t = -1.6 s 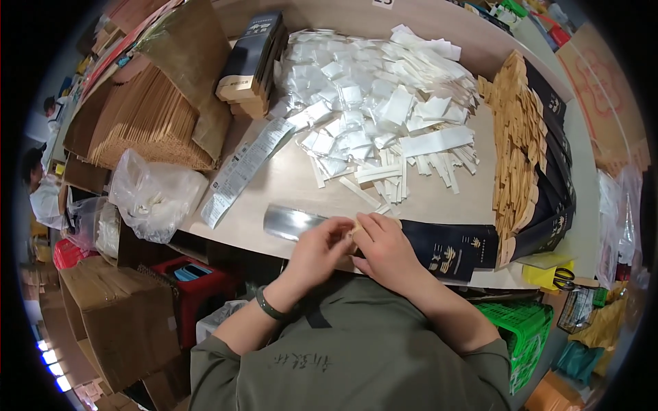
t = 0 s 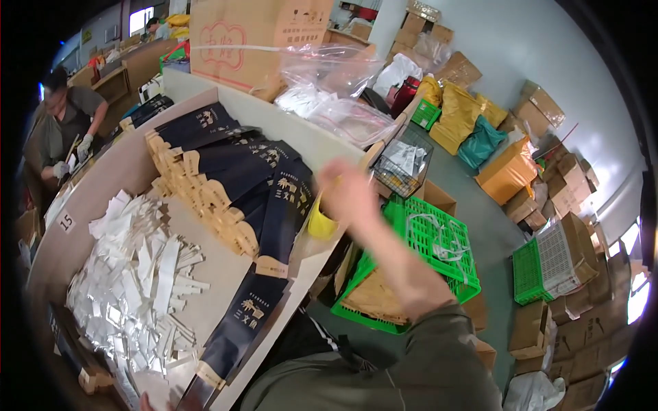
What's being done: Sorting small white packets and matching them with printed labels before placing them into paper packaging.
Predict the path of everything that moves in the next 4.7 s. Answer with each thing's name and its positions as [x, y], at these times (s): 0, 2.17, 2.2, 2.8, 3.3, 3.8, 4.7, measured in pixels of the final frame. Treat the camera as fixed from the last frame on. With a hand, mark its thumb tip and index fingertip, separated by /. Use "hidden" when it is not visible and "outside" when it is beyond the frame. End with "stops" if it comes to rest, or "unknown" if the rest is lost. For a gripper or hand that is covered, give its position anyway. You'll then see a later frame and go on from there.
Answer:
paper-clipped bundle of printed labels: hidden [170, 380] [170, 380] [183, 376] [188, 376] [163, 384] [143, 365]
left hand: [167, 401]/[146, 392] [187, 378]/[170, 369] [188, 378]/[171, 368] [180, 381]/[175, 370] [183, 380]/[179, 371] [171, 384]/[161, 378] [151, 362]/[139, 356]
right hand: [326, 187]/[333, 183] [210, 343]/[204, 334] [213, 348]/[207, 339] [215, 347]/[214, 345] [217, 359]/[219, 356] [217, 350]/[210, 341] [213, 349]/[197, 313]

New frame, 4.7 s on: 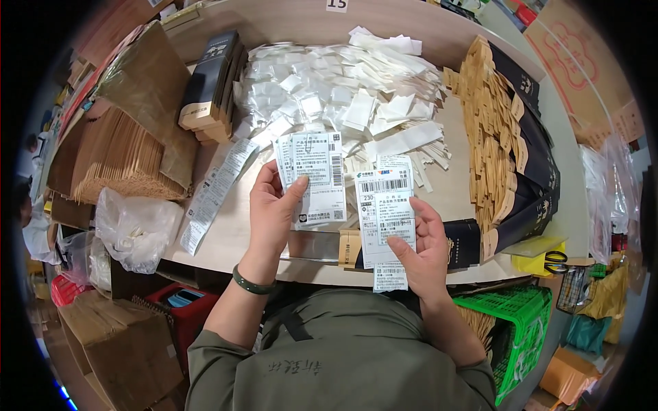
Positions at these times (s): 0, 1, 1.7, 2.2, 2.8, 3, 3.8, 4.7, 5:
paper-clipped bundle of printed labels: [313, 178] [316, 181] [322, 179] [323, 179] [336, 187] stops
barcode shipping label with attached slip: [386, 216] hidden [391, 218] [391, 218] [391, 218] [382, 218] [372, 221] [431, 192] [425, 200]
long printed label strip: [390, 277] hidden [393, 279] [393, 279] [393, 280] [386, 282] [369, 284] [337, 220] [343, 235]
white barcode shipping label: hidden hidden hidden hidden hidden hidden hidden [314, 204] [322, 222]
left hand: [306, 178]/[294, 160] [311, 184]/[298, 163] [322, 183]/[299, 152] [324, 184]/[300, 150] [315, 183]/[300, 159] [362, 239]/[366, 215] [362, 250]/[362, 213] [333, 236]/[334, 216] [334, 258]/[336, 231]

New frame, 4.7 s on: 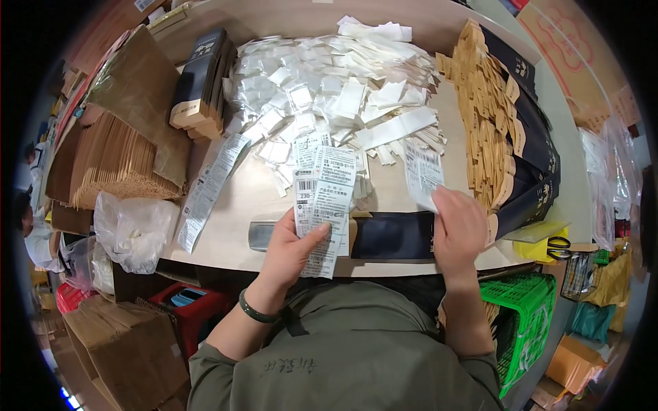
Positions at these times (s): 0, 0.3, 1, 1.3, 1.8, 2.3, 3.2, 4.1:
long printed label strip: [330, 211] [337, 225] [345, 247] [333, 264] [332, 289] [319, 299] [314, 298] [306, 258]
white barcode shipping label: [305, 195] [314, 213] [321, 233] [313, 255] hidden hidden hidden hidden
left hand: [326, 226]/[327, 206] [328, 249]/[329, 221] [332, 266]/[347, 224] [333, 264]/[350, 229] [347, 279]/[344, 275] [343, 280]/[339, 280] [339, 276]/[335, 275] [307, 223]/[314, 221]
right hand: [434, 216]/[434, 197] [393, 216]/[402, 189] [388, 215]/[389, 196] [379, 253]/[374, 230] [383, 265]/[372, 254] [364, 277]/[354, 264] [356, 285]/[358, 278] [330, 265]/[332, 259]

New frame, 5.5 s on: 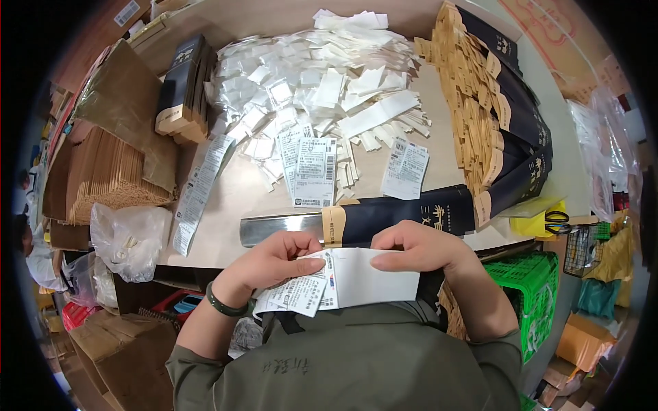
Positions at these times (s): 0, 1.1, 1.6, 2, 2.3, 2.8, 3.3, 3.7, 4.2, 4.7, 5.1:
barcode shipping label with attached slip: [405, 170] [405, 170] [398, 164] [389, 179] [383, 188] [397, 173] [382, 206] [382, 211] [384, 219] [363, 178] [357, 183]
long printed label strip: [293, 292] [249, 200] stops
white barcode shipping label: [370, 277] [447, 208] [445, 212] [439, 193] [436, 187] [403, 198] [385, 232] [388, 222] [382, 220] [396, 210] [389, 216]
small blue-backed label slip: hidden hidden hidden hidden hidden [395, 177] [391, 193] [393, 187] [380, 200] [397, 193] [391, 201]
left hand: [321, 259]/[320, 264] [362, 175]/[348, 157] [399, 164]/[391, 146] [388, 169]/[362, 129] [385, 187]/[383, 166] [381, 194]/[385, 199] [370, 191]/[376, 194] [368, 191]/[374, 195] [372, 196]/[377, 196] [364, 193]/[369, 187] [374, 210]/[375, 194]
right hand: [374, 268]/[380, 269] [452, 202]/[451, 190] [455, 207]/[451, 200] [456, 186]/[449, 179] [455, 180]/[450, 175] [391, 208]/[394, 189] [401, 204]/[408, 199] [426, 200]/[428, 189] [403, 210]/[415, 194] [415, 203]/[416, 201] [408, 208]/[409, 207]

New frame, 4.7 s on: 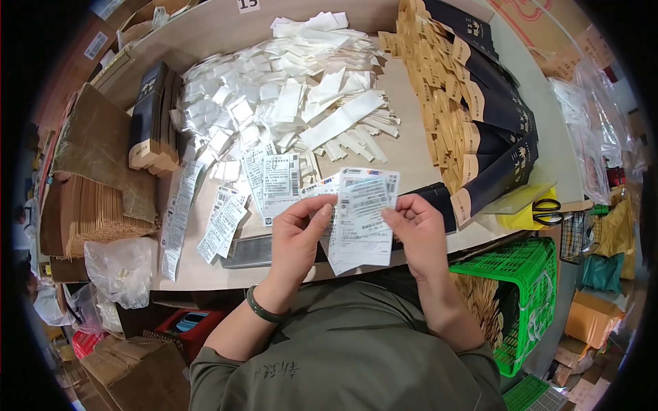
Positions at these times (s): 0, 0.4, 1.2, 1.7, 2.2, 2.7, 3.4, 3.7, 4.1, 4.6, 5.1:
white barcode shipping label: [365, 221] [358, 228] [383, 198] [343, 187] [391, 177] [386, 179] [368, 187] [388, 193] [406, 211] [349, 240] [327, 252]
small blue-backed label slip: [365, 203] [359, 212] hidden hidden [388, 161] hidden hidden hidden [405, 200] [346, 222] [324, 236]
left hand: [328, 208]/[335, 200] [343, 224]/[342, 207] [377, 183]/[376, 162] [339, 178]/[320, 138] [385, 175]/[383, 148] [400, 164]/[371, 126] [377, 175]/[357, 138] [391, 188]/[370, 131] [404, 209]/[372, 147] [359, 235]/[327, 185] [334, 244]/[302, 197]
right hand: [384, 212]/[386, 209] [377, 218]/[379, 216] [500, 204]/[507, 193] [583, 213]/[581, 215] [587, 210]/[587, 206] [585, 210]/[585, 212] [585, 217]/[584, 218] [610, 200]/[609, 200] [435, 214]/[428, 193] [377, 231]/[372, 222] [375, 242]/[363, 230]

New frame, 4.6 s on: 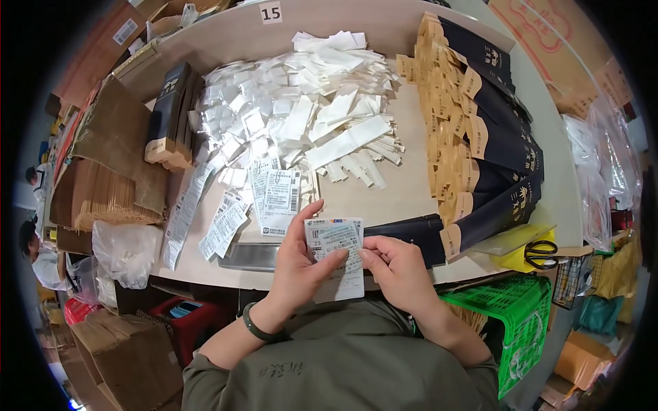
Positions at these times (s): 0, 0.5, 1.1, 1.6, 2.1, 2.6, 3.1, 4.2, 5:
white barcode shipping label: [336, 259] [314, 267] [316, 268] [319, 273] [314, 277] [308, 275] [309, 275] [320, 266] [325, 250]
small blue-backed label slip: [335, 241] [313, 252] [314, 260] [319, 262] [315, 270] hidden hidden [316, 249] [325, 230]
small metal paper clip: hidden [354, 260] [360, 269] [348, 272] [345, 274] [341, 275] hidden hidden hidden
left hand: [345, 255]/[322, 204] [321, 260]/[299, 213] [324, 269]/[305, 215] [328, 275]/[310, 219] [319, 283]/[321, 262] [313, 284]/[315, 275] [316, 285]/[319, 276] [317, 251]/[321, 235] [308, 240]/[316, 223]
right hand: [364, 254]/[361, 244] [360, 264]/[351, 251] [354, 271]/[349, 266] [353, 273]/[353, 256] [353, 279]/[353, 265] [351, 284]/[352, 270] [354, 292]/[349, 277] [341, 273]/[348, 245] [340, 261]/[334, 260]

